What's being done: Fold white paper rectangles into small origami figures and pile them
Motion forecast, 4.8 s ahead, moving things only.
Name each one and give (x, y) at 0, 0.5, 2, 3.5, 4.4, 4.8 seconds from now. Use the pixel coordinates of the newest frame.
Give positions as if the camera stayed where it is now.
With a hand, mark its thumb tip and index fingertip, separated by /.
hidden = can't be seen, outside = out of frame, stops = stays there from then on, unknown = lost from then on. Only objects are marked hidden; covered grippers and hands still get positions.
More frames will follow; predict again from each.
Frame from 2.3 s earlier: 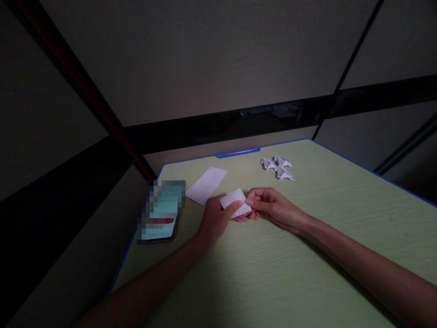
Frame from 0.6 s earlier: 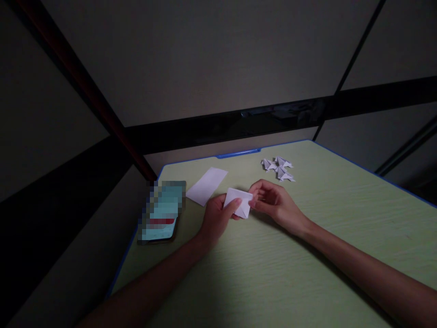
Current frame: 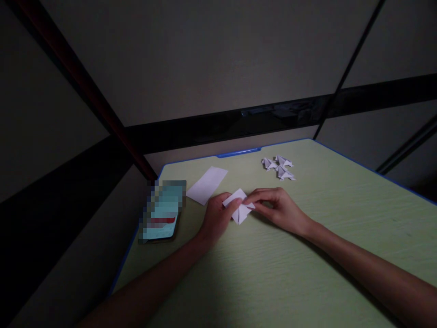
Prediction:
partly folded white origami paper: (239, 206) (242, 209) (245, 211) stops
left hand: (242, 199)/(239, 210) (244, 205)/(242, 213) (248, 208)/(245, 217) (248, 208)/(243, 217) (248, 211)/(245, 219) (250, 213)/(245, 218)
right hand: (250, 206)/(242, 209) (248, 209)/(245, 210) (244, 201)/(248, 205) (244, 200)/(253, 204) (245, 202)/(255, 210) (246, 199)/(250, 207)

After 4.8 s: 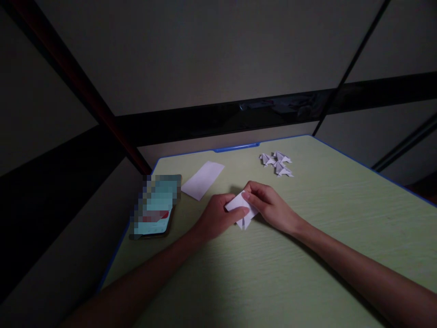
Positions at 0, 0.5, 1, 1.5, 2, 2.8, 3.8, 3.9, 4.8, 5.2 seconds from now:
partly folded white origami paper: (242, 210) (243, 212) (233, 198) (238, 203) (238, 206) (236, 195) (229, 194) stops
left hand: (246, 209)/(241, 214) (247, 211)/(240, 219) (238, 195)/(234, 203) (241, 200)/(237, 209) (243, 202)/(239, 209) (240, 198)/(242, 199) (239, 193)/(240, 204) stops
right hand: (242, 194)/(246, 202) (241, 200)/(250, 210) (242, 198)/(241, 200) (247, 198)/(243, 190) (245, 203)/(246, 203) (246, 199)/(243, 204) (242, 201)/(246, 205) (242, 198)/(246, 204) stops

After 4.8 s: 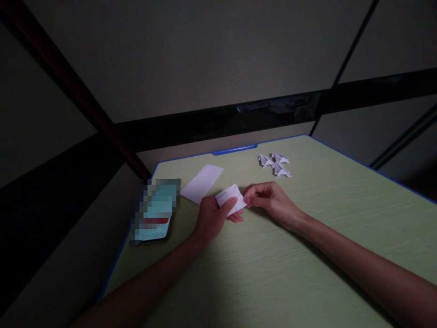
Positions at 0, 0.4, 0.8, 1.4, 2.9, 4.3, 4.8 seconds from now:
partly folded white origami paper: (231, 199) (231, 199) (231, 200) (229, 197) (233, 203) (234, 200) (241, 212)
left hand: (238, 198)/(240, 208) (239, 198)/(241, 209) (240, 199)/(241, 211) (238, 197)/(238, 210) (242, 201)/(241, 215) (239, 199)/(238, 202) (246, 210)/(243, 213)
right hand: (244, 202)/(246, 205) (242, 202)/(248, 204) (239, 205)/(248, 215) (237, 211)/(245, 209) (243, 200)/(256, 217) (238, 207)/(246, 214) (239, 200)/(251, 213)

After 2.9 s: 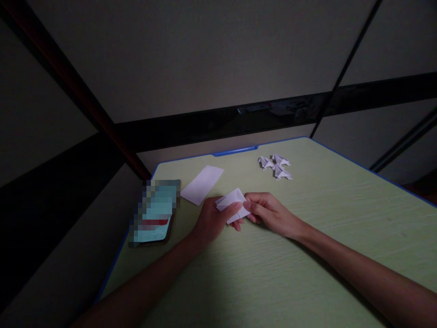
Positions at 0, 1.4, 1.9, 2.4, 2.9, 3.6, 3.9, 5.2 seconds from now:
partly folded white origami paper: (234, 205) (234, 202) (241, 214) (244, 214) (246, 217) (242, 214) (237, 205) (239, 211)
left hand: (242, 203)/(241, 217) (240, 201)/(238, 204) (246, 212)/(243, 215) (250, 212)/(245, 221) (250, 213)/(239, 226) (246, 209)/(246, 214) (241, 201)/(242, 206) (243, 208)/(243, 218)
right hand: (243, 203)/(256, 220) (238, 209)/(246, 216) (239, 202)/(251, 215) (240, 199)/(248, 218) (243, 200)/(240, 220) (246, 211)/(257, 217) (246, 207)/(250, 206) (243, 205)/(248, 205)

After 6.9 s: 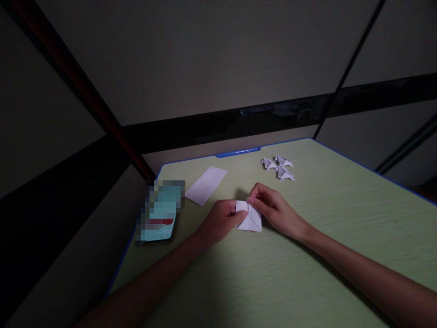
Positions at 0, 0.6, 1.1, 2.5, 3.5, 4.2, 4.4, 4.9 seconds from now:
partly folded white origami paper: (249, 216) (247, 217) (246, 218) (248, 217) (236, 203) stops
left hand: (249, 213)/(253, 218) (251, 212)/(249, 220) (249, 211)/(247, 221) (249, 217)/(252, 219) (242, 201)/(245, 203) (245, 206)/(248, 207) (244, 206)/(250, 205) (245, 205)/(250, 203)
right hand: (248, 199)/(253, 204) (247, 201)/(252, 206) (242, 205)/(251, 209) (247, 202)/(258, 217) (245, 205)/(250, 196) (244, 207)/(250, 205) stops

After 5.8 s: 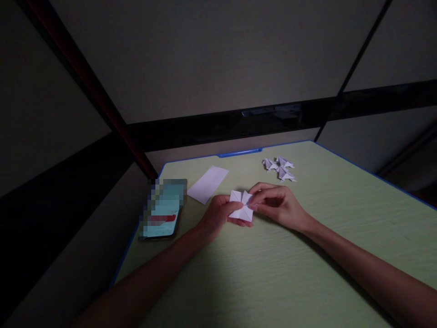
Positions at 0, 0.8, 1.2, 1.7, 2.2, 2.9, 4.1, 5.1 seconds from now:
partly folded white origami paper: (241, 205) (239, 202) (240, 202) (239, 203) (240, 206) (245, 213) (245, 214) (241, 205)
left hand: (245, 204)/(252, 208) (246, 200)/(248, 205) (246, 200)/(250, 205) (246, 200)/(250, 211) (248, 205)/(251, 213) (251, 213)/(250, 219) (255, 215)/(254, 220) (244, 201)/(243, 206)
right hand: (252, 207)/(250, 209) (248, 202)/(255, 206) (250, 201)/(257, 205) (250, 202)/(256, 206) (247, 209)/(255, 212) (249, 213)/(261, 216) (250, 217)/(260, 219) (246, 214)/(261, 220)

